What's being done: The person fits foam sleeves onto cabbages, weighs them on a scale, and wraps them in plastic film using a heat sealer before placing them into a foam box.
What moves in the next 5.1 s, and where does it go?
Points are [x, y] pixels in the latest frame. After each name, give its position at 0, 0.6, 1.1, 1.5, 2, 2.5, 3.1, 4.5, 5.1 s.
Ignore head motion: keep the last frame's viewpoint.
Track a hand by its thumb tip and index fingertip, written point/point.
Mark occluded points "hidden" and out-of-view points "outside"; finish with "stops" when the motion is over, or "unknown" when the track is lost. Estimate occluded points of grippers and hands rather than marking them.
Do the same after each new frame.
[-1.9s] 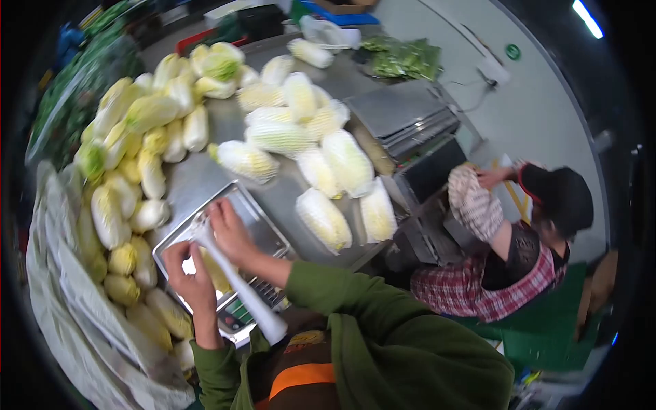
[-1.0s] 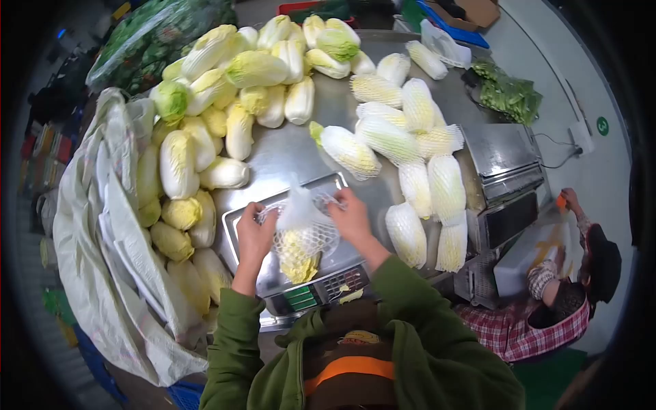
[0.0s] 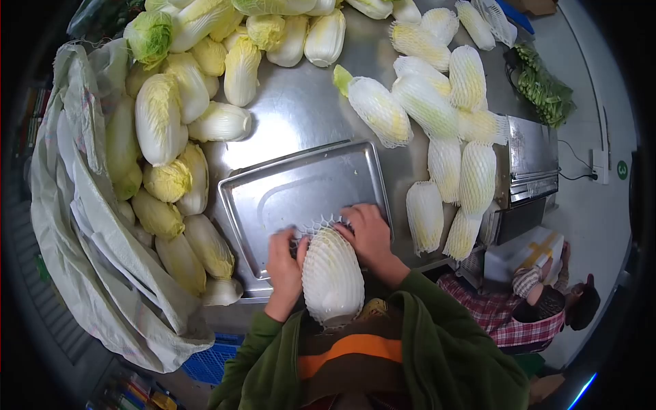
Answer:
white foam net sleeve: [332, 272] [375, 222] [484, 213] [556, 174] [560, 169] stops
napa cabbage: [332, 275] [369, 212] [473, 206] [553, 170] [557, 164] stops
cabbage in foam sleeve: [478, 177] [478, 177] [478, 177] [478, 177] [478, 177] [479, 184] [439, 188] [473, 177] [473, 177]
cabbage in foam sleeve: [463, 232] [463, 232] [463, 232] [463, 232] [463, 232] [462, 222] [431, 239] stops
left hand: [301, 244]/[291, 238] [366, 247]/[359, 211] [483, 241]/[471, 201] [556, 191]/[553, 157] [547, 191]/[551, 180] [498, 163]/[497, 158] [469, 172]/[466, 160] [491, 205]/[486, 206] [527, 181]/[525, 170]
right hand: [342, 228]/[345, 211] [391, 229]/[380, 216] [494, 235]/[493, 212] [553, 202]/[556, 197] [568, 184]/[567, 179] [471, 241]/[479, 225] [445, 224]/[452, 204] [548, 193]/[544, 193] [550, 174]/[549, 172]

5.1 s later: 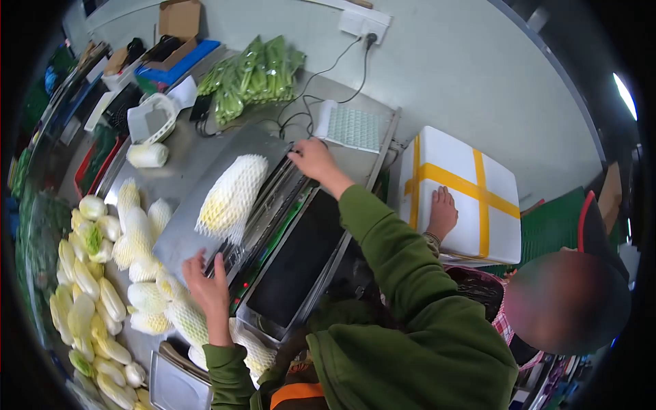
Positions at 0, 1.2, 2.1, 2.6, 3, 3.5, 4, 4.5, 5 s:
white foam net sleeve: [233, 197] [233, 197] [233, 197] [233, 197] [222, 174] [304, 259] [294, 255] [306, 308] [322, 319]
napa cabbage: [233, 195] [233, 195] [233, 195] [233, 195] [224, 175] [305, 260] [295, 255] [307, 308] [322, 319]
clear plastic film: [269, 220] [271, 219] [218, 172] [239, 189] [251, 197] [293, 245] [287, 242] [269, 230] [269, 230]
left hand: [220, 260]/[209, 255] [221, 264]/[218, 274] [146, 197]/[164, 191] [180, 220]/[180, 205] [213, 218]/[196, 185] [265, 291]/[279, 293] [255, 287]/[259, 295] [259, 301]/[271, 292] [284, 320]/[297, 313]
right hand: [290, 156]/[295, 150] [298, 160]/[308, 157] [250, 94]/[241, 106] [272, 137]/[263, 131] [273, 170]/[244, 152] [339, 228]/[340, 238] [326, 201]/[336, 203] [303, 265]/[300, 273] [262, 232]/[253, 234]

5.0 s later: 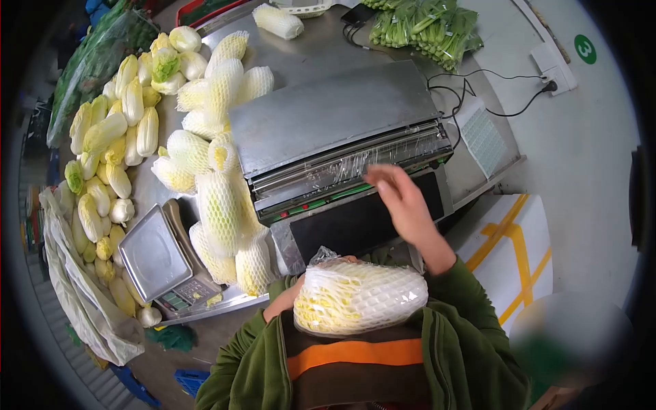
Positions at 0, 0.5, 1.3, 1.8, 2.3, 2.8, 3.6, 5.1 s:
white foam net sleeve: [361, 297] [367, 279] [439, 146] [496, 150] [465, 156] stops
napa cabbage: [361, 297] [367, 279] [440, 146] [496, 150] [465, 156] stops
cabbage in foam sleeve: [222, 92] [222, 92] [222, 92] [222, 92] [218, 87] [263, 75] [375, 113] [367, 118]
clear plastic film: [348, 166] [348, 166] [348, 166] [348, 166] [348, 166] [348, 166] [348, 166] [369, 134]
left hand: [324, 271]/[341, 273] [327, 272]/[331, 265] [436, 150]/[417, 131] [377, 175]/[376, 157] [220, 89]/[188, 87] [255, 92]/[245, 55] [374, 137]/[354, 89] [329, 126]/[340, 90]
right hand: [383, 181]/[369, 175] [382, 267]/[348, 246] [441, 199]/[449, 155] [480, 162]/[497, 164] [397, 76]/[406, 60] [385, 59]/[378, 61] [413, 94]/[406, 93] [418, 119]/[403, 85]

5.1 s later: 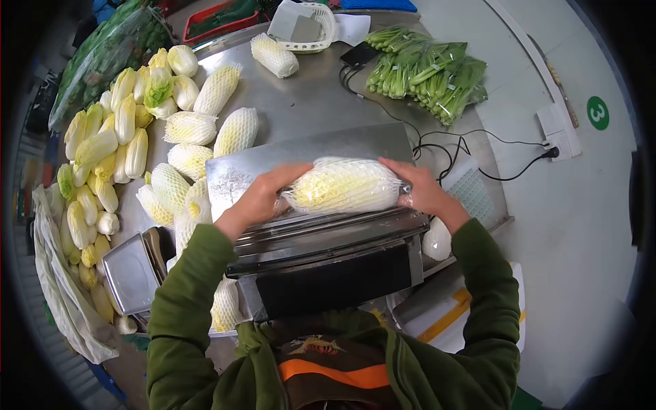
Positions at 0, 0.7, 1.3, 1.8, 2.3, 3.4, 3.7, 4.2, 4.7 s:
cabbage in foam sleeve: [343, 187] [339, 305] [335, 301] [292, 360] [257, 367] [399, 179] [469, 179] [466, 189] [463, 198]
cabbage in foam sleeve: [237, 132] [237, 132] [237, 132] [237, 132] [237, 132] [237, 132] [237, 132] [239, 130] [319, 135]
clear plastic film: [343, 203] [342, 262] [338, 260] [321, 239] stops
left hand: [297, 202]/[312, 166] [290, 316]/[285, 317] [304, 295]/[303, 285] [256, 339]/[274, 333] [200, 344]/[221, 324] [347, 235]/[346, 203] [229, 205]/[231, 191] [252, 131]/[222, 118] [318, 159]/[317, 100]
right hand: [394, 199]/[383, 160] [394, 305]/[393, 306] [366, 289]/[368, 288] [333, 323]/[340, 306] [273, 343]/[224, 349] [433, 213]/[439, 197] [494, 184]/[485, 183] [485, 180]/[492, 179] [410, 139]/[403, 131]

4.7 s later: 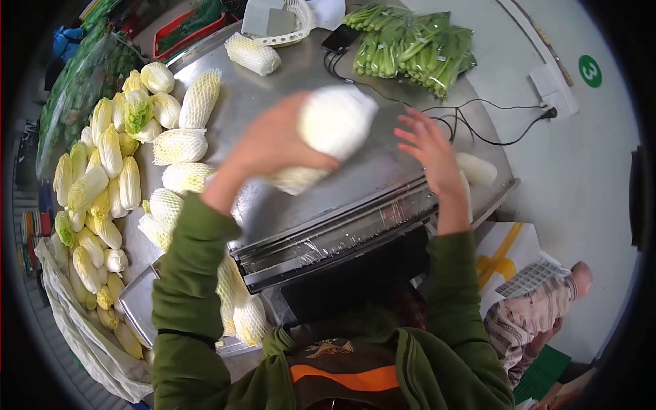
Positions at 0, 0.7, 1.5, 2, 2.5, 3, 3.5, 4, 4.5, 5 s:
cabbage in foam sleeve: [323, 133] [355, 171] [355, 171] [366, 186] [355, 311] [341, 313] [339, 297] [343, 375] [365, 348] [367, 339]
clear plastic film: [343, 238] [358, 230] [344, 160] [362, 201] [350, 264] [345, 275] [339, 262] [344, 236] stops
left hand: [327, 160]/[313, 95] [289, 264]/[297, 257] [234, 148]/[233, 144] [318, 214]/[333, 171] [330, 330]/[330, 313] [296, 331]/[284, 324] [294, 292]/[290, 292] [315, 354]/[318, 344] [362, 395]/[359, 397] [377, 346]/[368, 305]
right hand: [418, 123]/[408, 114] [425, 197]/[434, 197] [440, 143]/[446, 129] [412, 192]/[396, 147] [390, 298]/[392, 297] [395, 300]/[400, 299] [378, 268]/[385, 270] [363, 347]/[348, 348] [396, 318]/[368, 309] [394, 295]/[355, 294]

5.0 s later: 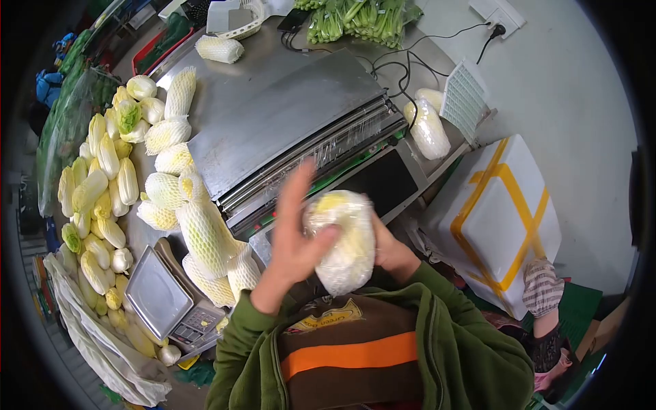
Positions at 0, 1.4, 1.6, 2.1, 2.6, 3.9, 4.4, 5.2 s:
cabbage in foam sleeve: [341, 241] [416, 42] [400, 69] stops
cabbage in foam sleeve: [168, 134] [168, 134] [168, 134] [168, 133] [162, 140] [295, 108] [295, 108] [321, 120]
clear plastic film: [328, 152] [328, 152] [328, 152] [328, 152] [328, 152] [318, 158] [285, 86] [323, 133]
left hand: [339, 223]/[316, 174] [235, 131]/[216, 105] [175, 139]/[161, 133] [164, 148]/[154, 126] [159, 148]/[150, 131] [255, 196]/[260, 183] [180, 129]/[181, 132] [282, 156]/[283, 112]
right hand: [364, 196]/[325, 204] [402, 50]/[426, 38] [396, 77]/[402, 66] [378, 77]/[374, 69] [349, 85]/[346, 79] [371, 123]/[383, 125] [374, 47]/[383, 51] [337, 93]/[325, 77]

